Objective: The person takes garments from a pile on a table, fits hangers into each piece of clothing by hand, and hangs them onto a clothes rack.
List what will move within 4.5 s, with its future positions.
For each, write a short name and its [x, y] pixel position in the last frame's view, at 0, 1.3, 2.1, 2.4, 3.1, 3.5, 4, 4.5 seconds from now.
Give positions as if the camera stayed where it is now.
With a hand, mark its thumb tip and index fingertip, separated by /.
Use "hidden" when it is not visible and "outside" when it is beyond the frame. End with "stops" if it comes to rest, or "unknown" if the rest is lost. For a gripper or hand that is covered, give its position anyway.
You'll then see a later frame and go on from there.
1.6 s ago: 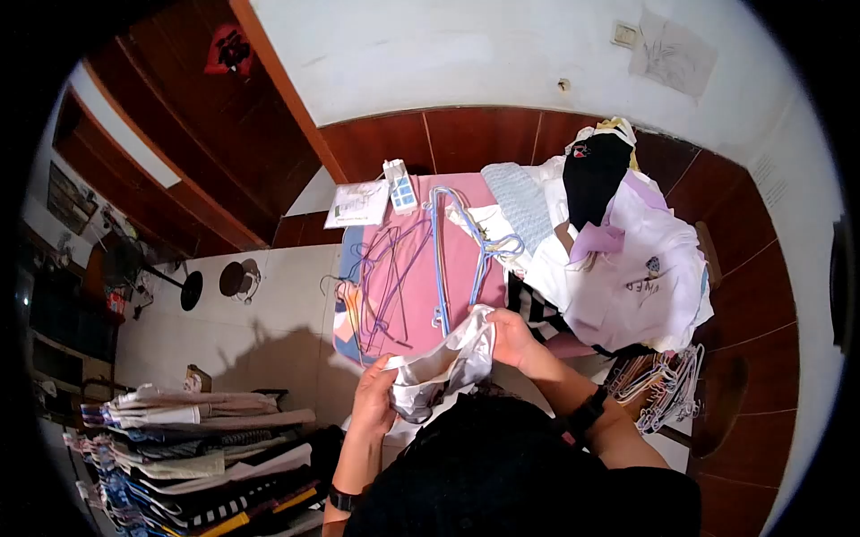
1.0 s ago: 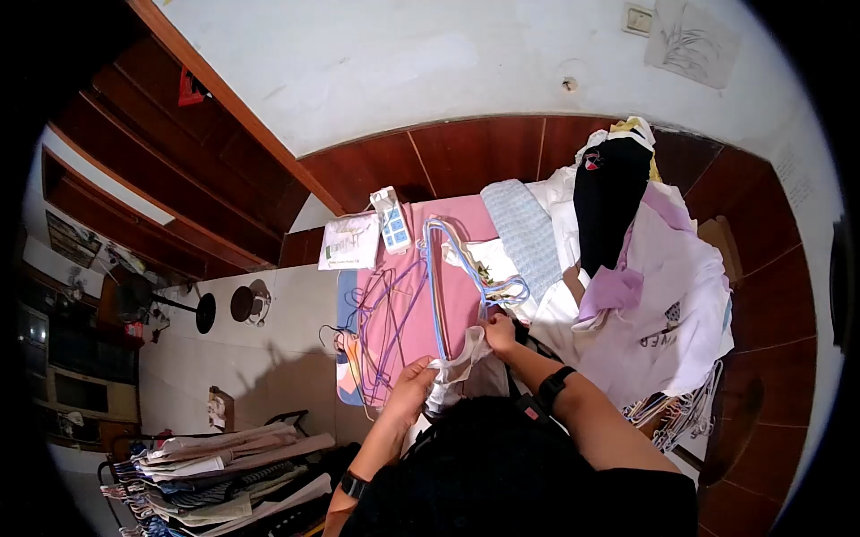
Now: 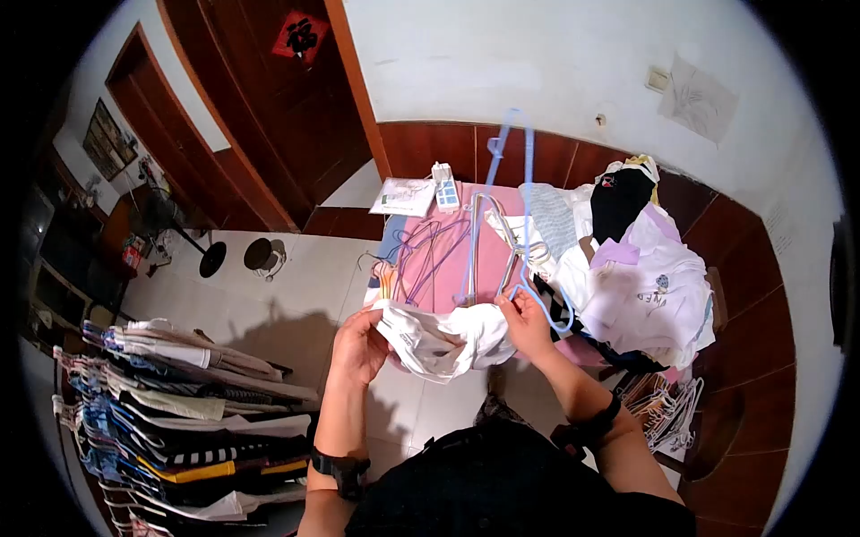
white T-shirt with LN logo: [443, 341] [411, 393] [489, 409] [527, 399] [477, 393] [493, 400] [519, 396] [508, 376]
light blue plastic hanger: [517, 242] [556, 269] [490, 323] [464, 295] [419, 281] [399, 314] [385, 294] [435, 255]
left hand: [377, 305]/[393, 299] [364, 362]/[348, 309] [506, 375]/[516, 355] [494, 337]/[509, 317] [426, 305]/[406, 305] [405, 340]/[366, 352] [392, 334]/[383, 335] [321, 317]/[327, 320]
right hand: [497, 298]/[500, 296] [568, 395]/[573, 369] [516, 353]/[518, 344] [518, 316]/[526, 307] [550, 382]/[552, 354] [583, 361]/[590, 334] [590, 309]/[584, 277] [621, 273]/[614, 264]

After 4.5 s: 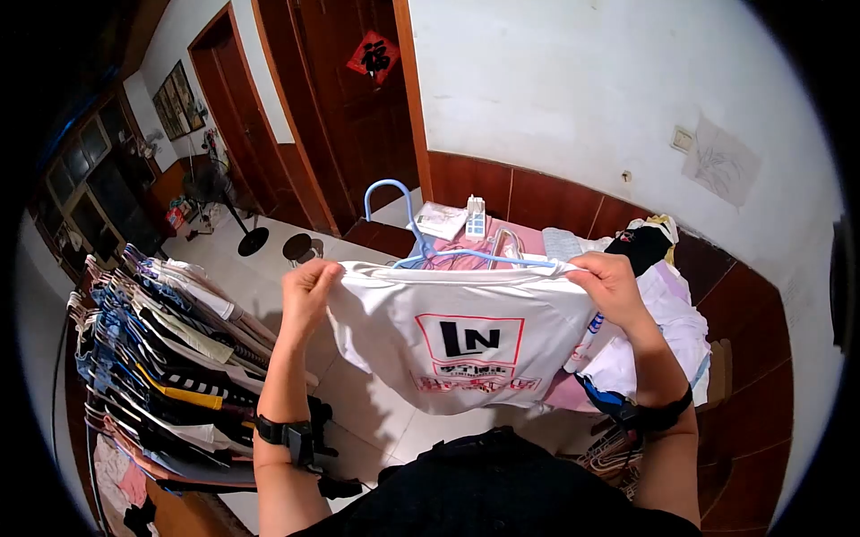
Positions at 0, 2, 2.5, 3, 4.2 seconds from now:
white T-shirt with LN logo: [464, 338] [427, 353] [424, 379] [385, 400] outside
light blue plastic hanger: [443, 259] hidden [308, 205] [246, 217] [155, 514]
left hand: [337, 263]/[340, 270] [340, 360]/[338, 364] [251, 285]/[241, 301] [190, 355]/[190, 351] [158, 518]/[153, 514]
right hand: [571, 273]/[567, 266] [531, 297]/[528, 296] [468, 181]/[477, 180] [468, 168]/[473, 166] [195, 533]/[190, 528]

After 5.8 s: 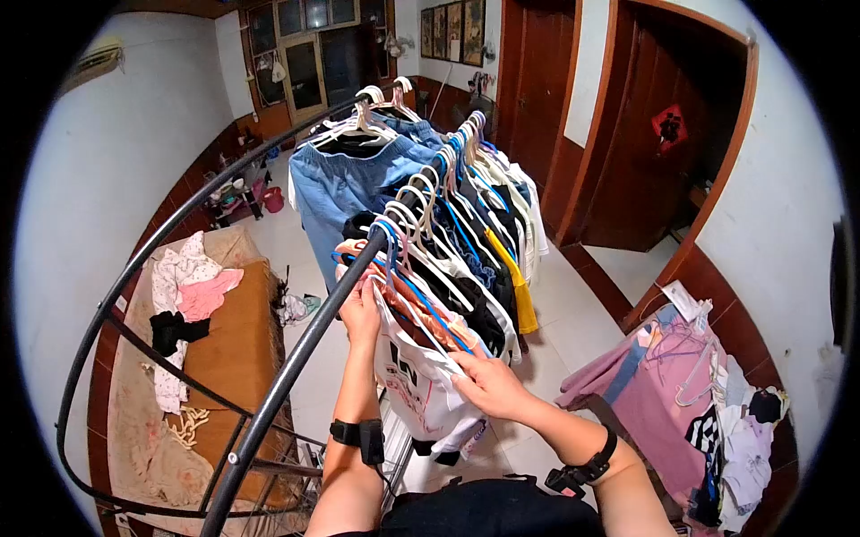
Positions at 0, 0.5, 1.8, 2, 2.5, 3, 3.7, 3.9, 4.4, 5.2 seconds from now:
white T-shirt with LN logo: [417, 383] [437, 380] hidden hidden hidden hidden hidden hidden hidden hidden
lavender POWER T-shirt: [746, 459] [746, 459] [746, 459] [746, 459] [746, 459] [746, 459] [746, 459] [783, 448] [787, 454] [724, 472]
left hand: [366, 276]/[371, 270] [417, 339]/[398, 312] [712, 442]/[709, 440] [721, 427]/[720, 425] [698, 394]/[698, 382] [723, 410]/[728, 394] [733, 465]/[744, 465] [735, 464]/[744, 463] [751, 458]/[756, 458] [769, 461]/[770, 448]
right hand: [454, 374]/[446, 351] [521, 408]/[517, 380] [713, 500]/[712, 494] [729, 480]/[728, 476] [736, 461]/[735, 460] [736, 472]/[735, 472] [740, 500]/[749, 488] [740, 501]/[748, 489] [747, 498]/[752, 492] [745, 465]/[740, 460]

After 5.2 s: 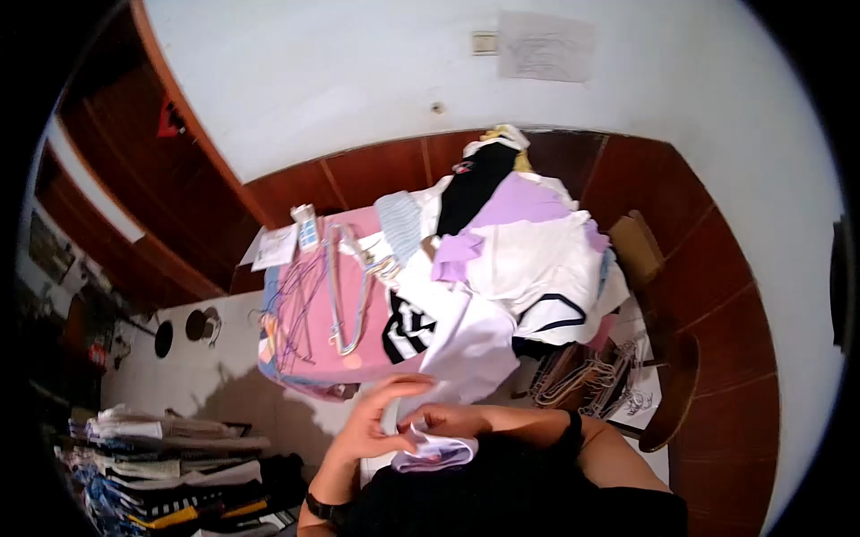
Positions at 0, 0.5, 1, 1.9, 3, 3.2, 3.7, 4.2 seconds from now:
lavender POWER T-shirt: [457, 383] [346, 426] [318, 400] [321, 343] [291, 347] [293, 356] [281, 391] [280, 459]
purple hanger: [298, 295] [298, 295] [298, 295] [298, 295] [297, 315] [288, 314] [251, 317] [325, 344]
left hand: [418, 452]/[426, 387] [319, 413]/[319, 400] [266, 396]/[258, 396] [269, 324]/[277, 326] [248, 355]/[251, 355] [248, 361]/[252, 360] [242, 385]/[246, 382] [231, 452]/[236, 448]
right hand: [415, 439]/[401, 437] [313, 392]/[303, 386] [320, 379]/[316, 378] [303, 315]/[306, 317] [280, 306]/[283, 300] [270, 307]/[278, 304] [243, 284]/[250, 296] [281, 311]/[268, 304]

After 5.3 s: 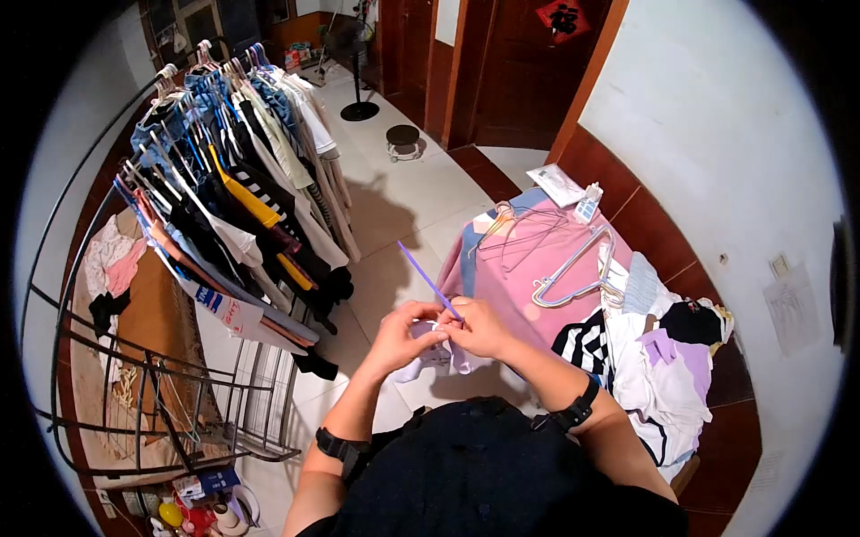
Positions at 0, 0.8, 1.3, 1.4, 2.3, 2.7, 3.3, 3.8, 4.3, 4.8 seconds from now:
lavender POWER T-shirt: [433, 352] [501, 384] [486, 392] [483, 393] [544, 427] [550, 412] [496, 389] [513, 401] [525, 397] [541, 396]
purple hanger: [437, 293] [551, 321] [620, 397] [612, 407] [589, 396] [598, 379] [498, 373] [525, 382] [523, 377] [552, 360]
left hand: [441, 331]/[433, 307] [474, 365]/[478, 365] [473, 367]/[474, 354] [472, 375]/[479, 357] [563, 395]/[551, 392] [548, 373]/[528, 380] [485, 377]/[472, 371] [476, 376]/[469, 369] [434, 375]/[422, 376] [441, 363]/[445, 343]
right hand: [442, 325]/[447, 323] [530, 351]/[532, 345] [604, 385]/[591, 382] [594, 394]/[583, 391] [571, 382]/[582, 376] [554, 371]/[561, 357] [544, 358]/[538, 344] [555, 378]/[546, 354] [581, 370]/[575, 356] [614, 354]/[611, 341]

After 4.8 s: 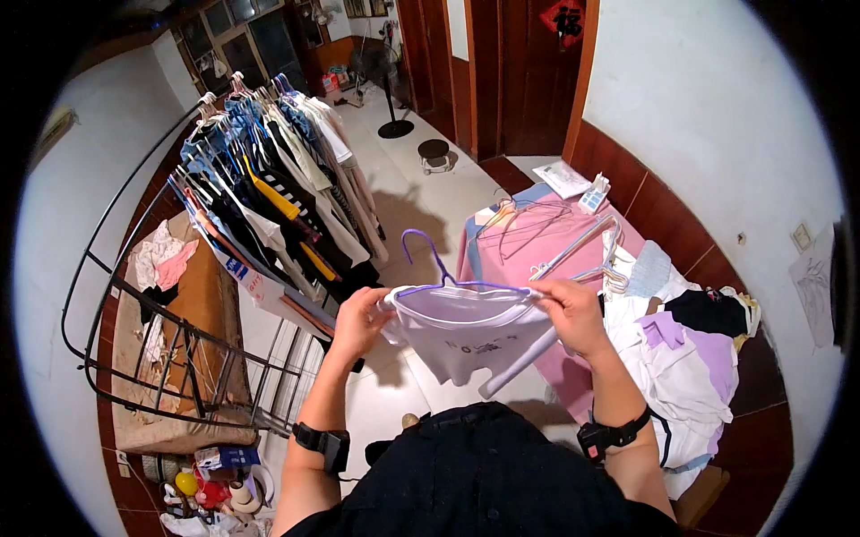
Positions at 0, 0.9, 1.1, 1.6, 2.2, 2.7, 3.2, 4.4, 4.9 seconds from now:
lavender POWER T-shirt: [468, 336] [448, 328] [423, 319] [385, 316] [276, 314] [219, 337] [195, 294] [190, 243] [195, 244]
purple hanger: [454, 286] [409, 238] [365, 226] [342, 234] [250, 255] [200, 294] [176, 255] [183, 199] [188, 204]
left hand: [385, 303]/[386, 283] [349, 273]/[348, 265] [304, 266]/[304, 259] [292, 278]/[289, 272] [220, 295]/[218, 289] [185, 307]/[183, 298] [167, 268]/[164, 258] [177, 195]/[175, 192] [184, 210]/[180, 206]
right hand: [543, 296]/[534, 279] [542, 248]/[533, 226] [548, 238]/[535, 219] [442, 215]/[435, 207] [313, 238]/[328, 234] [230, 312]/[226, 307] [197, 267]/[193, 266] [183, 218]/[183, 213] [197, 236]/[197, 221]

